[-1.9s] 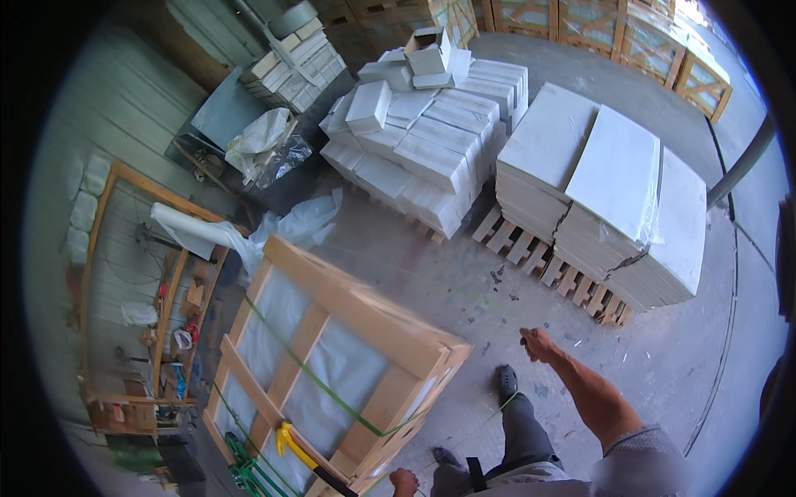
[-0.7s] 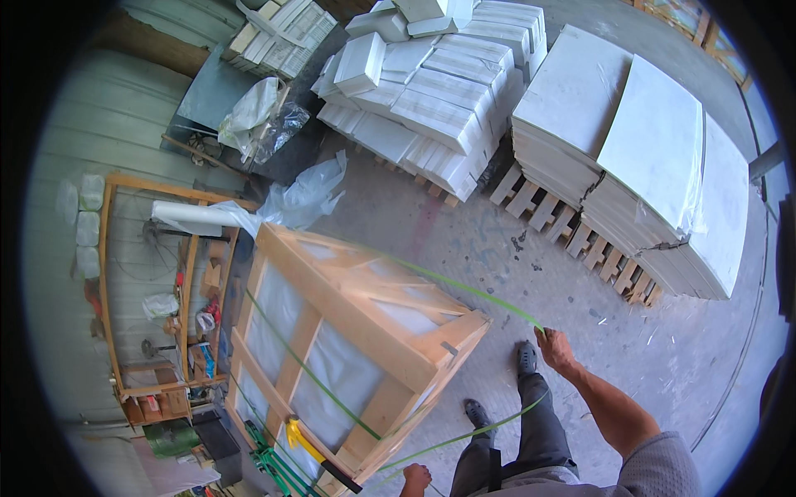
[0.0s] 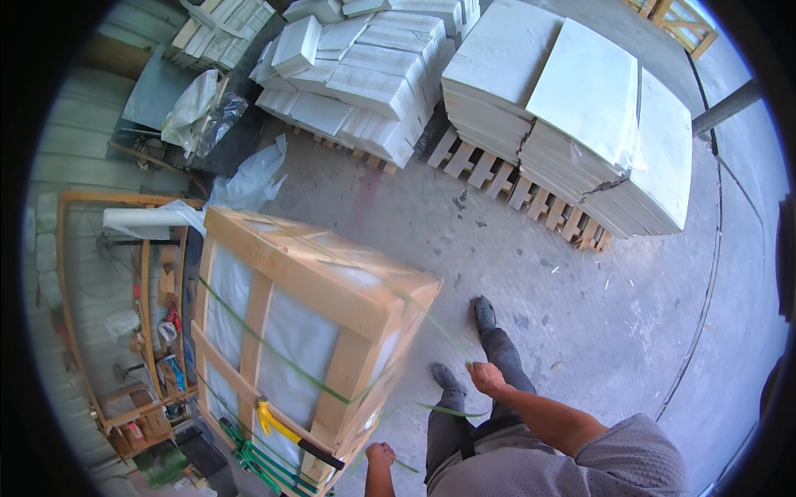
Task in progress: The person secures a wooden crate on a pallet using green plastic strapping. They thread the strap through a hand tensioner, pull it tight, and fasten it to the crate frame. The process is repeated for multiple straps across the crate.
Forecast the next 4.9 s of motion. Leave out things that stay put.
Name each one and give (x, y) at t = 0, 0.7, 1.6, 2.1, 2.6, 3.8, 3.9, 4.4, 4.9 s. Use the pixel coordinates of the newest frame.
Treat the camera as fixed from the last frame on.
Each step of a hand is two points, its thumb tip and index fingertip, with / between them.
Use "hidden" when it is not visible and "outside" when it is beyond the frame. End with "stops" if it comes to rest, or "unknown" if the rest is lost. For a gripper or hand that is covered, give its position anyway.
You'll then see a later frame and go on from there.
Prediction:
long green plastic strap: (465, 360) (445, 399) (438, 449) (383, 468) (370, 480) (375, 487) (376, 489) (367, 476) (366, 478)
left hand: (379, 444)/(382, 445) (366, 446)/(371, 445) (369, 472)/(374, 471) (360, 471)/(366, 475) outside (355, 484)/(354, 482) stops
right hand: (470, 369)/(473, 370) (440, 418)/(443, 415) (433, 448)/(437, 456) (370, 475)/(371, 474) (361, 464)/(364, 467) (369, 465)/(372, 468) (370, 466)/(372, 469) (364, 482)/(365, 484) (351, 494)/(353, 492)

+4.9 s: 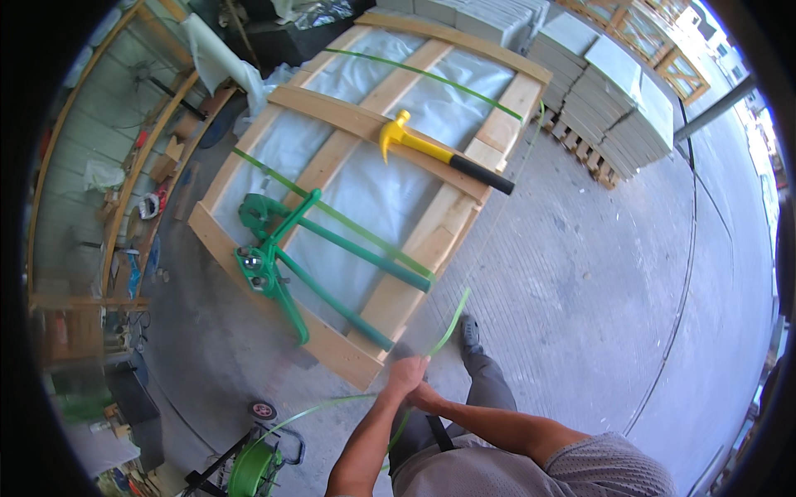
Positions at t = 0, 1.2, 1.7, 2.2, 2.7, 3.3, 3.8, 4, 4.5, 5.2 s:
long green plastic strap: (435, 348) (440, 333) (443, 333) (444, 324) (444, 328) (458, 291) (444, 314) (443, 313) (437, 331) (435, 337)
green hand strap tensioner: (266, 270) (266, 270) (274, 266) (283, 300) (256, 327) (295, 312) (292, 307) (322, 320) (500, 352) (475, 350)
left hand: (428, 359)/(421, 362) (439, 348)/(432, 354) (440, 346)/(434, 352) (436, 344)/(435, 346) (441, 345)/(435, 350) (439, 347)/(433, 349) (425, 347)/(420, 344) (420, 350)/(415, 348) (421, 354)/(416, 358) (421, 356)/(417, 364)
right hand: (399, 391)/(399, 391) (295, 301)/(305, 288) (309, 288)/(316, 280) (325, 339)/(325, 314) (227, 287)/(241, 292) (310, 337)/(329, 315) (319, 325)/(327, 324) (347, 352)/(357, 352) (500, 373)/(503, 381) (470, 374)/(474, 379)

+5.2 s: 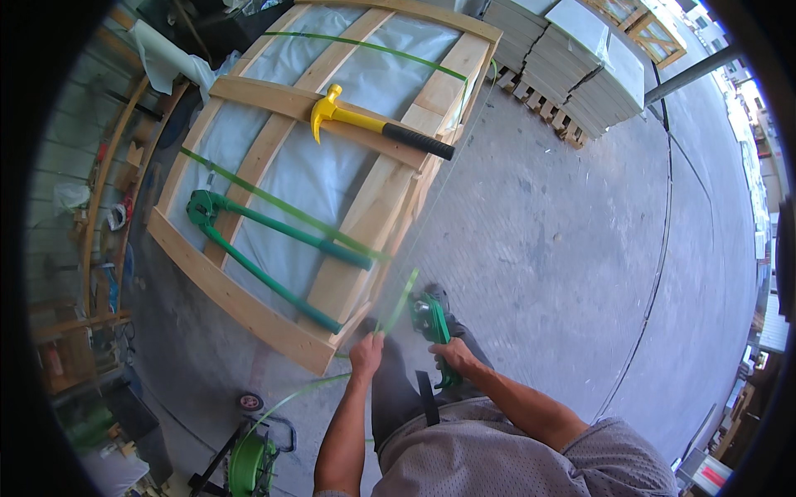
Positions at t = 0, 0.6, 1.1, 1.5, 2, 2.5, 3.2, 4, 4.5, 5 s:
long green plastic strap: (394, 313) (386, 311) (384, 315) (390, 312) (387, 316) (387, 316) (401, 323) (404, 324) (428, 329) (410, 340)
green hand strap tensioner: (434, 324) (424, 324) (413, 323) (419, 326) (406, 328) (411, 326) (421, 338) (419, 332) (425, 318) (405, 330)
left hand: (381, 334)/(379, 342) (381, 330)/(377, 339) (380, 332)/(376, 341) (387, 335)/(382, 339) (386, 336)/(382, 340) (386, 335)/(385, 340) (401, 340)/(401, 341) (401, 340)/(400, 340) (420, 360)/(416, 359) (398, 376)/(400, 376)
right hand: (433, 349)/(438, 354) (425, 349)/(431, 353) (411, 347)/(416, 352) (416, 350)/(421, 356) (400, 345)/(402, 355) (408, 349)/(408, 361) (431, 352)/(434, 361) (421, 334)/(425, 342) (423, 326)/(431, 330) (403, 340)/(412, 337)

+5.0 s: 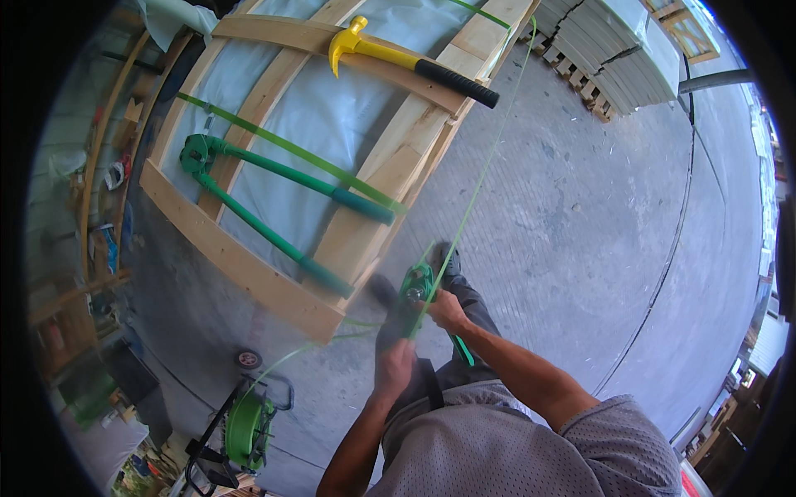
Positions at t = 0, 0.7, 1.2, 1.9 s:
long green plastic strap: (425, 306) (391, 329) (353, 319) (355, 317)
green hand strap tensioner: (419, 293) (376, 315) (373, 314) (363, 314)
left hand: (410, 345)/(412, 345) (378, 356)/(379, 355) (350, 339)/(349, 337) (344, 342)/(342, 341)
right hand: (416, 304)/(426, 301) (373, 325)/(381, 320) (369, 324)/(384, 321) (363, 324)/(378, 322)

